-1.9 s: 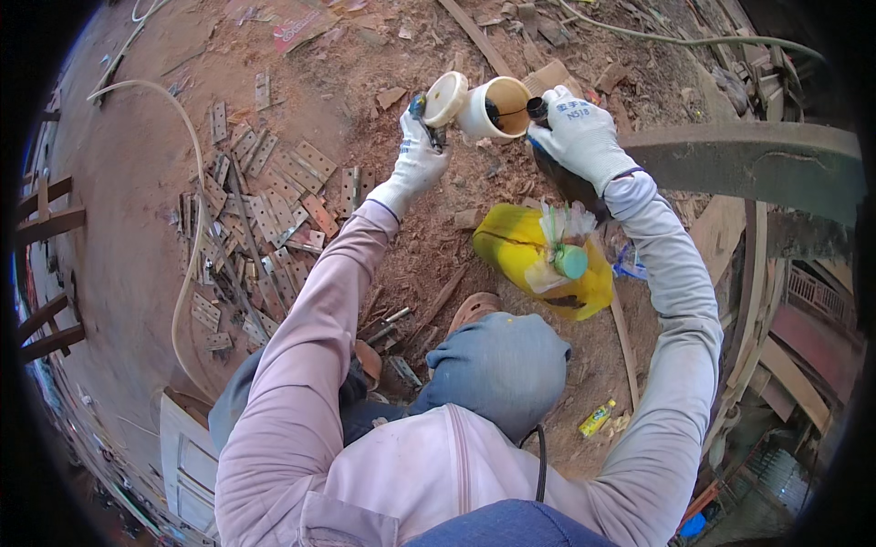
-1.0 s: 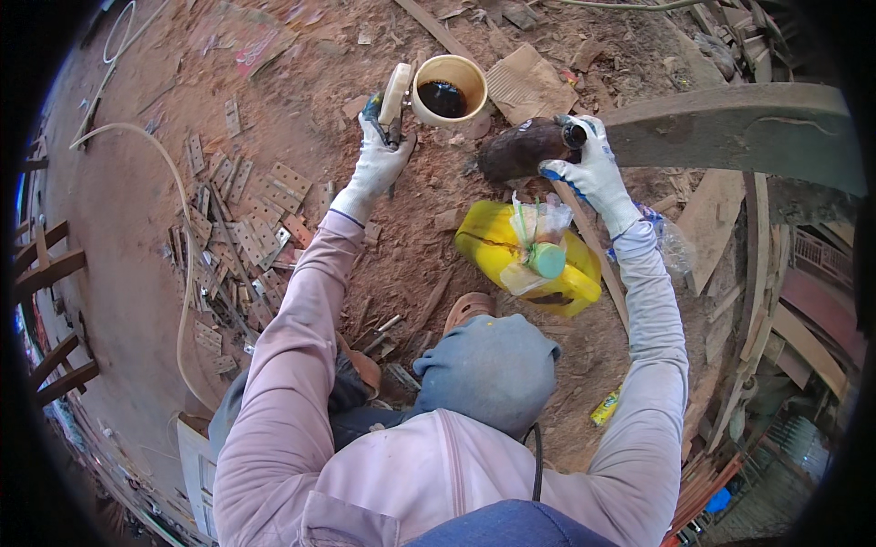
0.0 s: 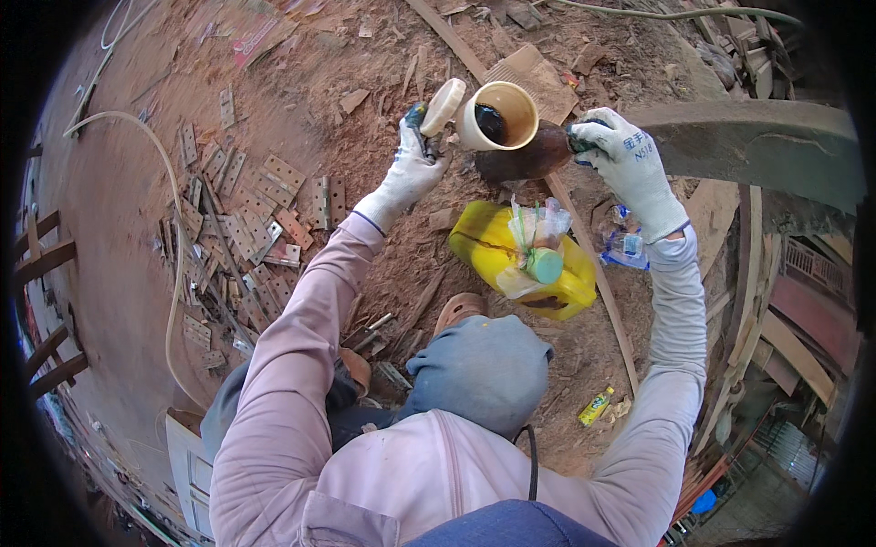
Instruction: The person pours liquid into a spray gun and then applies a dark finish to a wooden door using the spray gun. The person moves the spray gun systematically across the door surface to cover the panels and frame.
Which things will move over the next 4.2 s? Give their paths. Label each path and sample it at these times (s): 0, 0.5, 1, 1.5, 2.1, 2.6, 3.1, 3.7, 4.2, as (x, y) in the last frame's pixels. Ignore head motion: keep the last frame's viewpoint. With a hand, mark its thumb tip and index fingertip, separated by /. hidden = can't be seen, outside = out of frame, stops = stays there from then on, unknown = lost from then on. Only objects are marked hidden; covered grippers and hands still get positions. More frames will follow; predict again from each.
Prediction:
metal spray gun with white cup: (465, 129) (468, 132) (466, 134) (476, 128) (444, 156) (440, 190) (336, 153) (294, 126) (269, 113)
round cream plastic lid: (442, 107) (446, 108) (444, 106) (457, 98) (428, 117) (397, 164) (371, 99) (332, 83) (288, 86)
small green bottle cap: (579, 141) (577, 142) (578, 142) (575, 150) (590, 155) hidden hidden (551, 140) (551, 140)
left hand: (446, 151)/(415, 106) (449, 152)/(422, 108) (451, 150)/(424, 103) (457, 145)/(432, 95) (409, 169)/(400, 105) (401, 213)/(386, 154) (338, 188)/(311, 134) (299, 165)/(269, 120) (287, 146)/(256, 103)
right hand: (582, 154)/(579, 127) (589, 155)/(593, 115) (593, 154)/(588, 120) (583, 142)/(598, 140) (590, 146)/(602, 123) (387, 197)/(368, 153) (377, 169)/(315, 89) (321, 137)/(293, 57) (316, 143)/(238, 106)

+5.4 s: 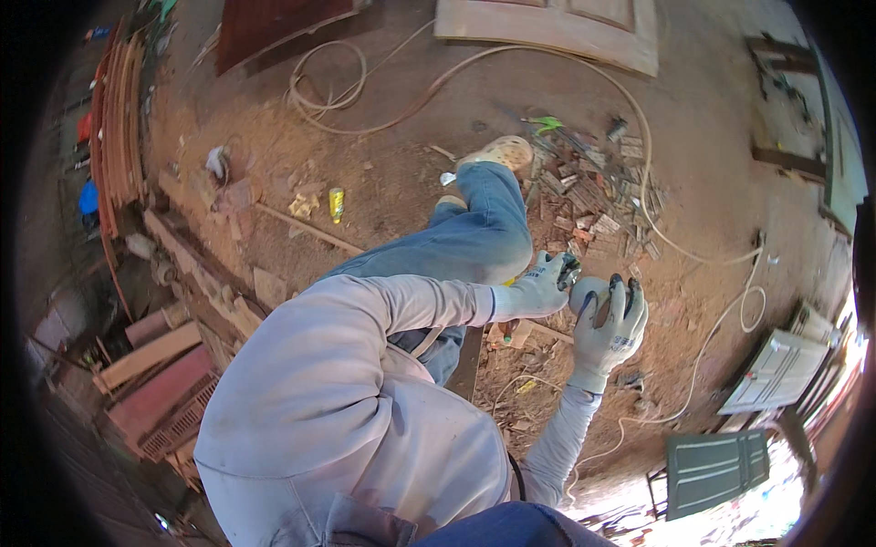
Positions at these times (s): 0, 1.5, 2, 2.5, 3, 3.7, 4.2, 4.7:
metal spray gun with white cup: (578, 284) (534, 99) (654, 38) (636, 3) (652, 58) (773, 51) (695, 49) (593, 498)
round cream plastic lid: (604, 310) (542, 51) outside outside (637, 44) (750, 24) (667, 35) (581, 542)
long beige air hose: (637, 116) (637, 116) (637, 116) (637, 116) (662, 14) hidden hidden hidden
left hand: (557, 302)/(564, 268) (538, 110)/(525, 97) (671, 60)/(680, 25) (666, 32)/(658, 24) (674, 76)/(658, 61) (798, 83)/(796, 61) (727, 56)/(715, 50) (610, 442)/(599, 446)
right hand: (591, 295)/(617, 277) (593, 184)/(580, 177) (669, 82)/(657, 92) (673, 38)/(667, 46) (658, 23)/(655, 29) unknown

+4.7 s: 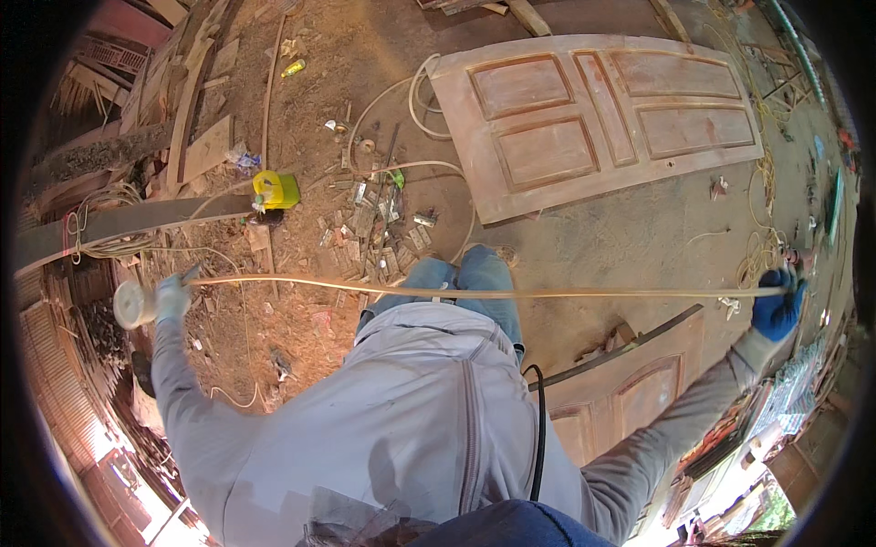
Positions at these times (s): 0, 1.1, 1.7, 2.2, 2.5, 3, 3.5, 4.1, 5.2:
metal spray gun with white cup: (155, 294) (621, 211) (629, 53) (753, 150) (751, 155) (780, 292) (773, 354) (748, 411) (757, 457)
round cream plastic lid: (129, 304) (606, 164) (625, 16) (747, 122) (742, 132) (775, 304) (764, 381) (749, 425) (762, 467)
long beige air hose: (547, 294) (693, 323) (770, 288) (793, 212) (789, 198) (793, 215) (789, 285) (724, 290) (736, 447)
left hand: (188, 285)/(184, 280) (625, 262)/(639, 244) (638, 93)/(644, 76) (764, 186)/(770, 165) (767, 184)/(763, 172) (787, 272)/(782, 255) (786, 334)/(781, 334) (749, 396)/(745, 398) (758, 446)/(753, 452)
right hand: (799, 288)/(796, 288) (677, 287)/(678, 282) (777, 335)/(779, 321) (777, 185)/(777, 175) (818, 196)/(814, 188) (819, 199)/(814, 194) (814, 265)/(810, 269) (806, 268)/(803, 264) (744, 447)/(739, 460)

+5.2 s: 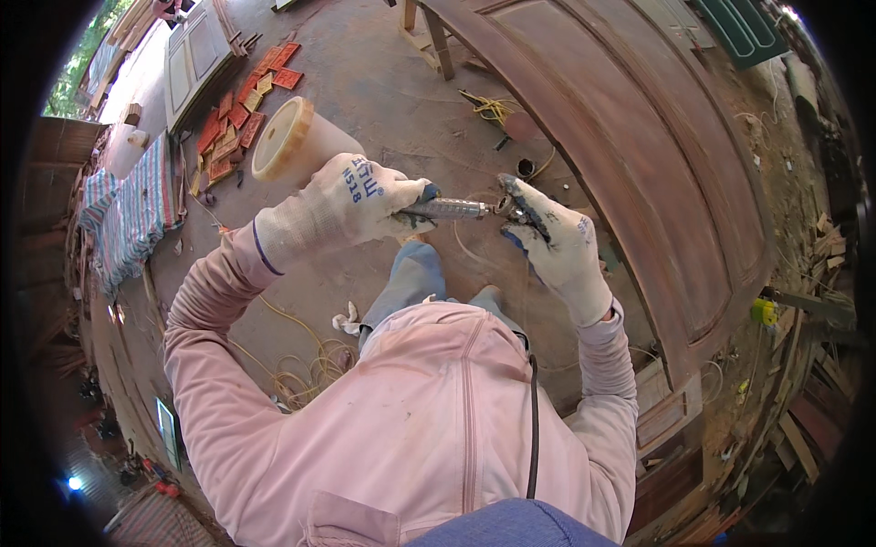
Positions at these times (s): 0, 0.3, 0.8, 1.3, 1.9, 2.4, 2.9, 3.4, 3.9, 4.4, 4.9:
metal spray gun with white cup: (359, 178) (286, 128) (275, 43) outside outside outside outside outside outside outside outside
round cream plastic lid: (281, 138) (230, 98) (238, 25) outside outside outside outside outside outside outside outside
long beige air hose: (512, 209) (420, 152) (364, 47) outside outside outside hidden hidden hidden hidden outside
left hand: (417, 230)/(420, 202) (330, 165)/(330, 144) (294, 66)/(310, 47) outside outside outside outside outside outside outside outside
right hand: (517, 228)/(512, 180) (423, 167)/(415, 126) (351, 63)/(352, 35) outside outside outside outside outside outside outside outside

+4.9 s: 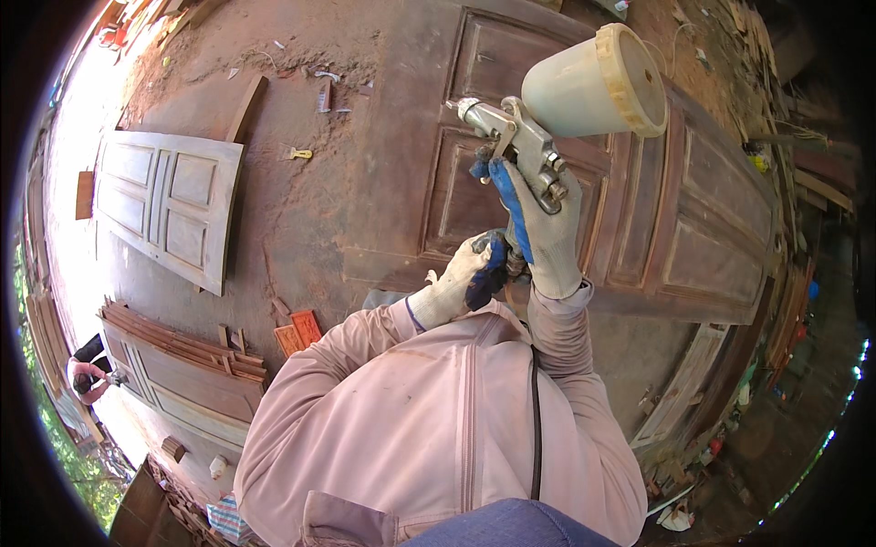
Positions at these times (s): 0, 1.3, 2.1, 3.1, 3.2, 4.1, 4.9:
metal spray gun with white cup: (527, 131) (473, 137) (473, 133) (628, 179) (633, 185) (630, 152) (633, 180)
round cream plastic lid: (632, 79) (562, 59) (552, 62) (688, 153) (694, 159) (675, 113) (688, 148)
long beige air hose: (517, 273) (496, 264) (491, 256) (595, 274) (599, 277) (620, 256) (612, 273)
left hand: (495, 247)/(514, 245) (484, 235)/(501, 232) (477, 234)/(500, 230) (360, 150)/(351, 158) stops
right hand: (496, 170)/(508, 129) (454, 174)/(456, 142) (455, 166)/(461, 122) (613, 188)/(612, 183) (616, 194)/(617, 187) (620, 161)/(616, 162) (617, 195)/(622, 188)

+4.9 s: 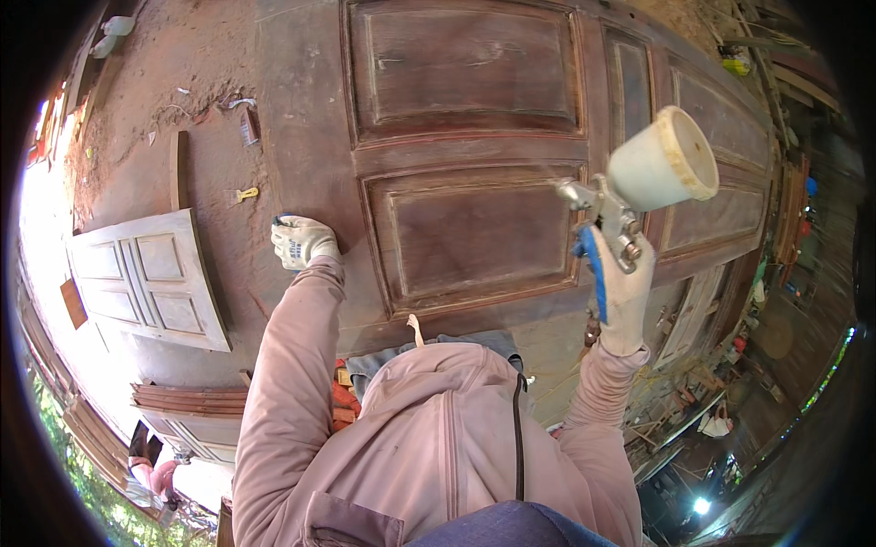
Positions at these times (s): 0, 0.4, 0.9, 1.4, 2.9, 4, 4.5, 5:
metal spray gun with white cup: (613, 205) (569, 189) (627, 215) (605, 214) (656, 23) outside (514, 134) outside
round cream plastic lid: (688, 153) (641, 123) (707, 179) (685, 169) outside outside outside hidden
long beige air hose: (589, 339) (566, 337) (583, 342) (574, 343) (630, 248) (574, 225) stops
right hand: (592, 233)/(599, 215) (554, 216)/(549, 203) (609, 237)/(613, 225) (589, 241)/(613, 230) (645, 28)/(637, 25) (475, 18)/(473, 1) (530, 191)/(507, 120) (511, 7)/outside

